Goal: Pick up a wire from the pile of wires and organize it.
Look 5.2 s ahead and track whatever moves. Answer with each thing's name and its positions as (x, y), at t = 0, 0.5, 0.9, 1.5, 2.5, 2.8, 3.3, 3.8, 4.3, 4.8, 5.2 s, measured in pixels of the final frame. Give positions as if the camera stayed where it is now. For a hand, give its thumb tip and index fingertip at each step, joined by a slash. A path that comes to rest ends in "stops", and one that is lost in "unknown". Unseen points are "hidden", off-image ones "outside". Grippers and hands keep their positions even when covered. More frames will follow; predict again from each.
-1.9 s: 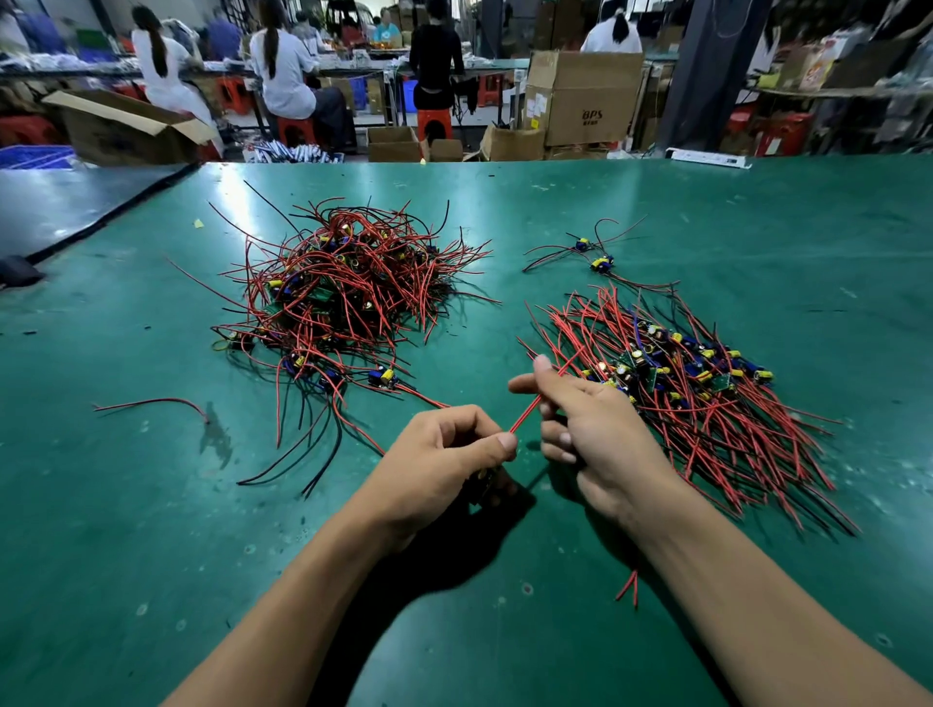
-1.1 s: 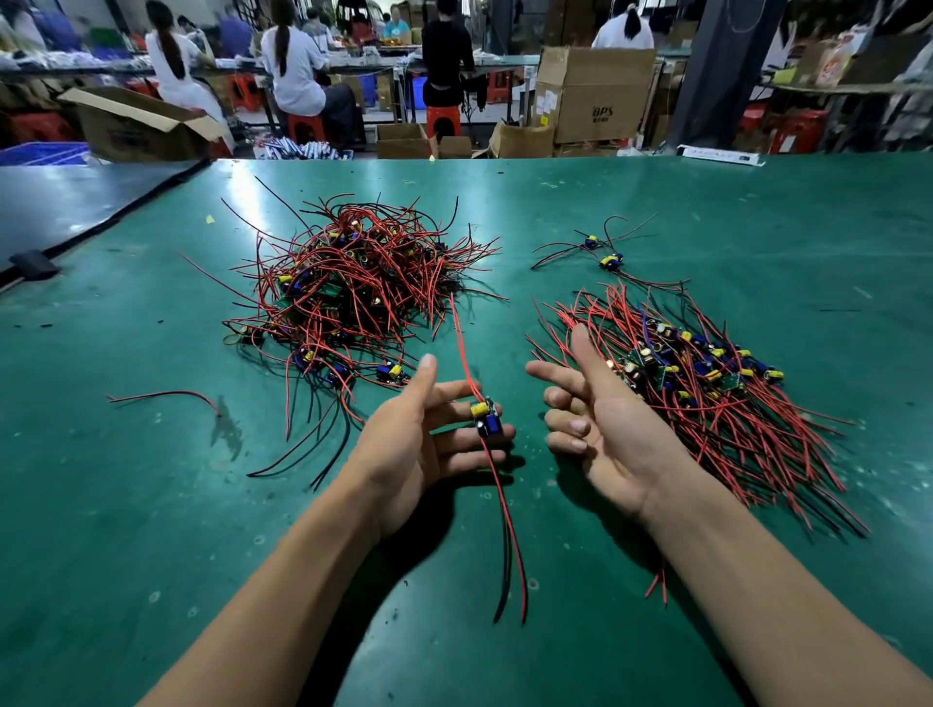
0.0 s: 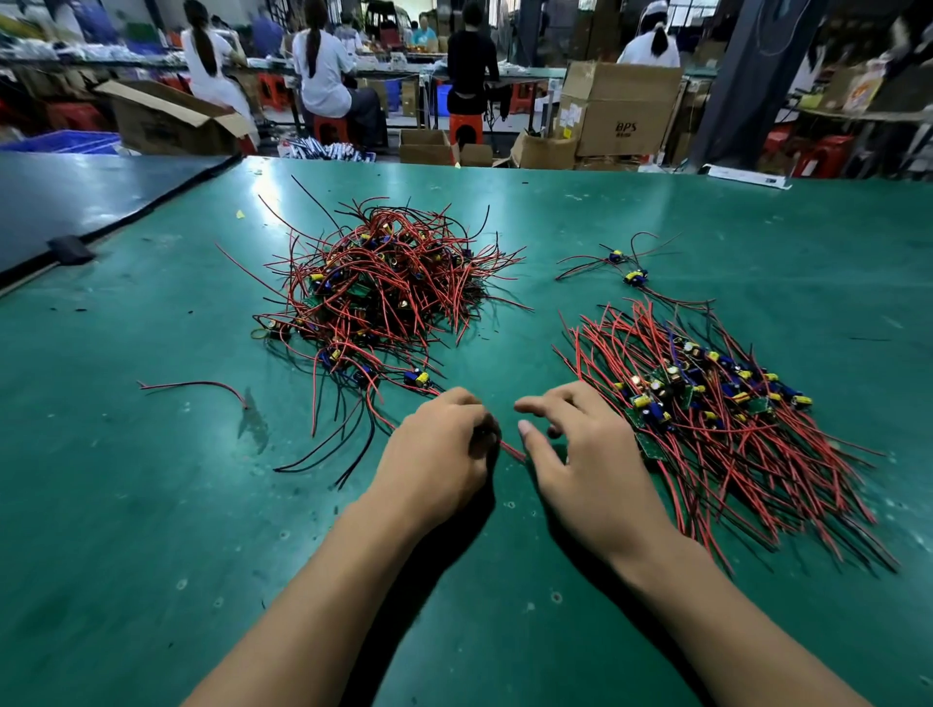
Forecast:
small circuit board with red and black wires: (574, 406) (589, 400) (601, 396) stops
small circuit board with red and black wires: (417, 379) (424, 387) (561, 452) (530, 392) (535, 455) (533, 446) (542, 462) (493, 447) (505, 379) (514, 431) (519, 471)
left hand: (492, 428)/(496, 424) (499, 389)/(496, 396) (600, 453)/(595, 440) (498, 369)/(533, 413) (543, 442)/(544, 449) (539, 424)/(544, 445) (558, 434)/(555, 452) (500, 399)/(506, 417) (481, 367)/(486, 369) (538, 394)/(555, 433) (543, 449)/(545, 458)
right hand: (529, 421)/(521, 403) (575, 392)/(558, 375) (539, 442)/(535, 448) (558, 377)/(537, 377) (562, 371)/(565, 408) (525, 395)/(516, 426) (635, 339)/(595, 380) (597, 350)/(554, 377) (536, 380)/(523, 424) (527, 389)/(538, 432) (537, 394)/(539, 414)

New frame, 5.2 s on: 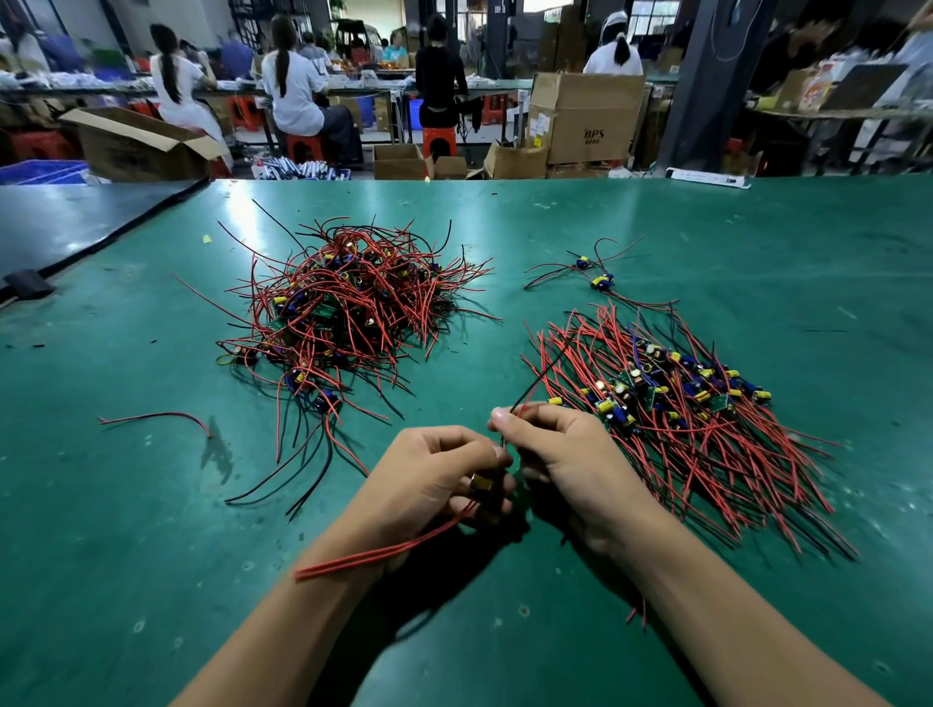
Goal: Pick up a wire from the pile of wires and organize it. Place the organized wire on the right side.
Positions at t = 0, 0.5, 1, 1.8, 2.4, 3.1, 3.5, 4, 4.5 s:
small circuit board with red and black wires: (483, 484) (485, 492) (477, 475) (487, 492) (531, 400) hidden hidden hidden hidden
small circuit board with blue and red wires: (327, 399) (327, 399) (327, 399) (327, 399) (327, 399) (452, 437) (548, 381) (482, 414) (496, 435)
left hand: (505, 460)/(507, 470) (511, 463)/(515, 475) (502, 438)/(509, 461) (504, 447)/(509, 469) (411, 394)/(411, 379) (486, 440)/(475, 418) (484, 412)/(493, 469) (476, 419)/(492, 421) (507, 464)/(501, 430)
right hand: (497, 406)/(499, 426) (578, 350)/(550, 389) (513, 385)/(494, 415) (579, 355)/(550, 386) (522, 407)/(539, 373) (489, 449)/(487, 392) (526, 376)/(522, 368) (474, 430)/(457, 400) (508, 387)/(493, 420)

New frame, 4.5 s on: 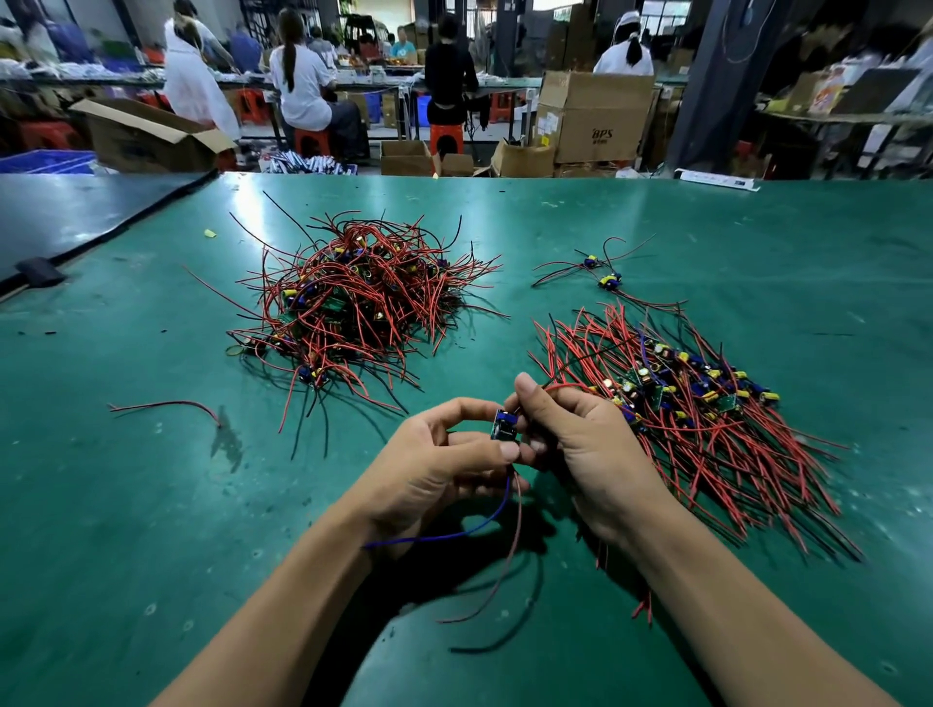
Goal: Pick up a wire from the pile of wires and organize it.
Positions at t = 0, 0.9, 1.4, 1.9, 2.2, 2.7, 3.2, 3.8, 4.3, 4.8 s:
small circuit board with blue and red wires: (506, 427) (504, 476) (498, 477) (500, 481) (501, 489) (481, 451) (474, 403) (493, 433) (507, 465) (511, 484)
left hand: (516, 457)/(509, 424) (511, 452)/(522, 476) (512, 440)/(530, 468) (516, 439)/(525, 470) (520, 452)/(525, 484) (485, 417)/(494, 434) (472, 380)/(471, 389) (498, 409)/(523, 430) (517, 446)/(511, 451) (524, 462)/(506, 466)
right hand: (518, 381)/(503, 413) (506, 409)/(490, 435) (532, 370)/(508, 410) (546, 370)/(522, 403) (584, 350)/(547, 383) (567, 348)/(526, 381) (506, 370)/(482, 412) (486, 398)/(492, 417) (486, 408)/(481, 430) (516, 385)/(518, 420)

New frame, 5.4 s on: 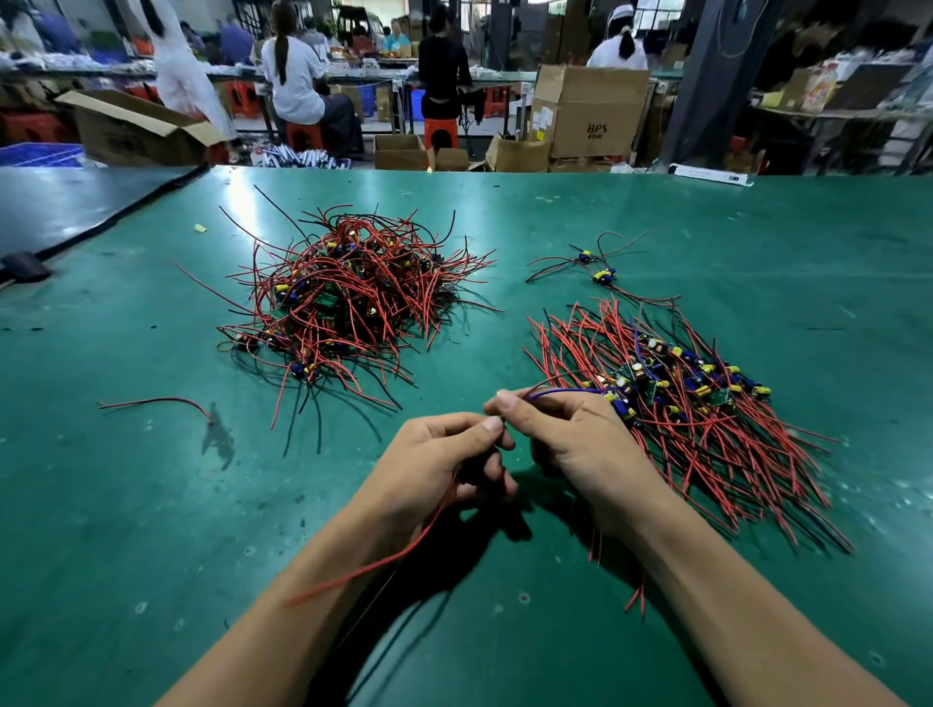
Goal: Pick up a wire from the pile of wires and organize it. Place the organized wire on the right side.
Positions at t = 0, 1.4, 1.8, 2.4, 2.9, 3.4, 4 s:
small circuit board with blue and red wires: (472, 468) (487, 484) (490, 450) hidden hidden hidden hidden
small circuit board with red and black wires: (300, 369) (300, 369) (300, 369) (291, 369) (486, 418) (505, 422) (500, 432)
left hand: (503, 423)/(516, 447) (512, 434)/(522, 457) (451, 376)/(467, 364) (320, 365)/(334, 380) (486, 462)/(488, 487) (433, 364)/(443, 409) (499, 441)/(513, 419)
right hand: (498, 397)/(484, 411) (566, 363)/(546, 395) (462, 462)/(454, 425) (476, 445)/(484, 438) (493, 442)/(502, 400) (483, 409)/(477, 409) (492, 392)/(483, 394)

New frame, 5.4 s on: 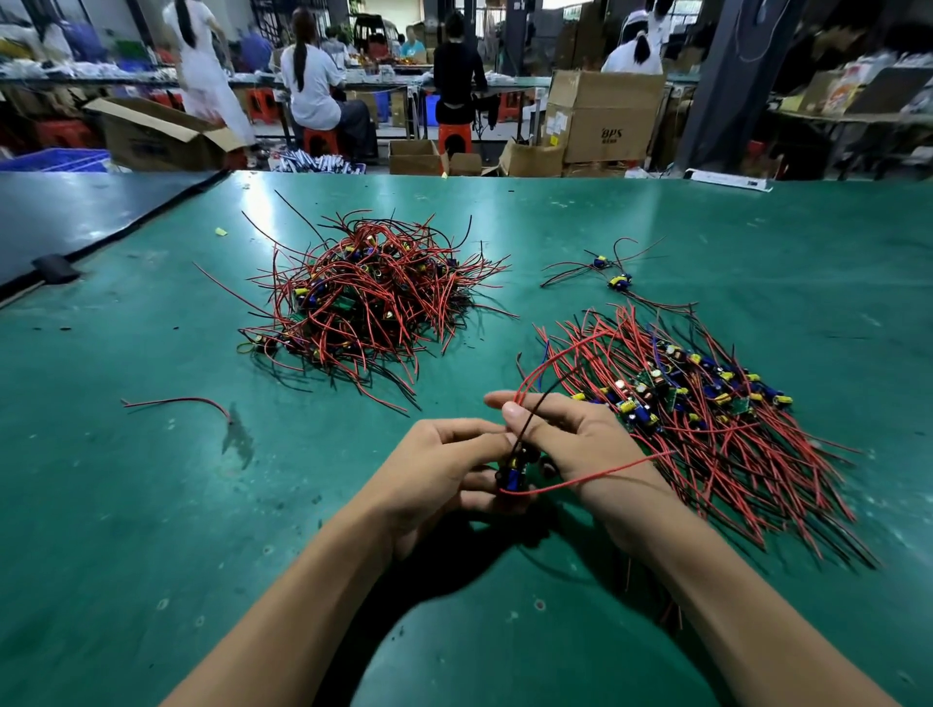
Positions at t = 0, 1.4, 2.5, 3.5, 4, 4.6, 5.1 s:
small circuit board with red and black wires: (513, 474) (488, 497) (518, 393) (518, 476) (502, 490) (508, 482) (496, 443)
left hand: (524, 445)/(535, 446) (517, 466)/(523, 479) (494, 405)/(487, 392) (537, 449)/(545, 443) (528, 461)/(532, 461) (539, 463)/(537, 460) (476, 390)/(511, 404)
right hand: (500, 406)/(485, 404) (564, 359)/(546, 403) (543, 372)/(519, 399) (511, 403)/(496, 420) (560, 359)/(536, 403) (583, 350)/(556, 395) (481, 447)/(495, 396)

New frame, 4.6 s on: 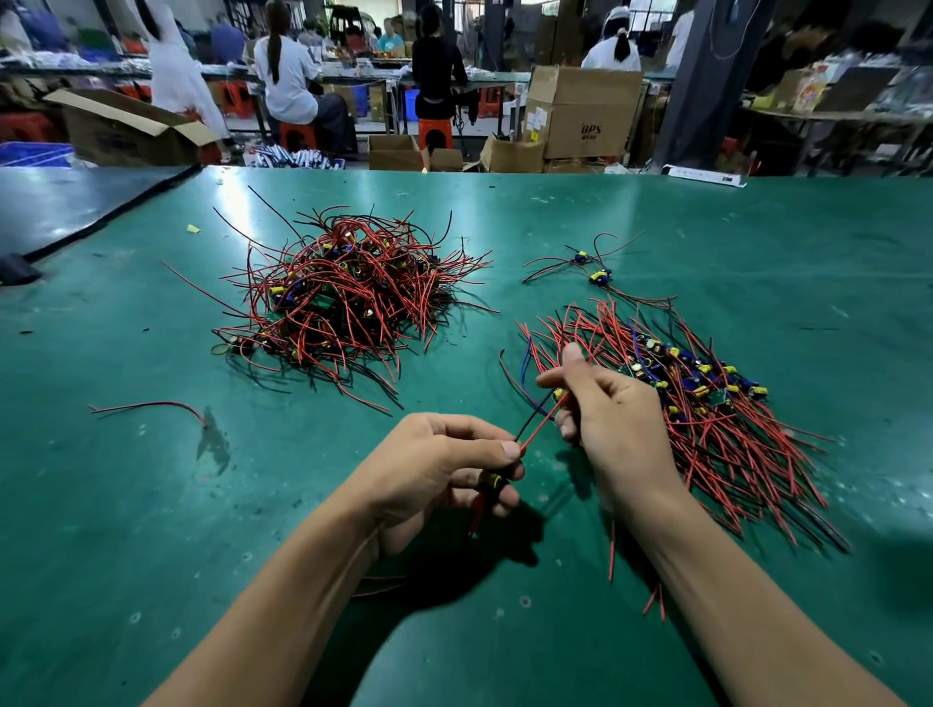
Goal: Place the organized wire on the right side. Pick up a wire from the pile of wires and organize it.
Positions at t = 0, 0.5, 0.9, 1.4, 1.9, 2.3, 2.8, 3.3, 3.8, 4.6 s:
small circuit board with red and black wires: (493, 480) (480, 440) (557, 408) (557, 408) hidden hidden hidden hidden hidden hidden
tangled pile of red wires: (344, 290) (344, 290) (344, 290) (349, 286) (353, 277) (364, 286) stops
small clump of red wires and boards: hidden hidden hidden hidden hidden (373, 385) (392, 448) (403, 444) (396, 432) (386, 428)
small circuit board with red and black wires: hidden hidden hidden hidden hidden hidden (421, 388) (430, 389) (458, 344) (481, 427)
left hand: (522, 460)/(520, 456) (458, 387)/(495, 401) (400, 392)/(410, 387) (294, 370)/(322, 383) (308, 372)/(327, 383) (283, 367)/(287, 376) (412, 397)/(381, 366) (445, 418)/(422, 409) (435, 386)/(414, 389) (488, 434)/(482, 431)
right hand: (565, 345)/(539, 391) (464, 445)/(478, 393) (506, 418)/(527, 383) (324, 368)/(338, 317) (382, 228)/(379, 234) (397, 328)/(386, 332) (471, 415)/(474, 430) (496, 377)/(489, 370) (452, 334)/(449, 323) (487, 397)/(482, 404)

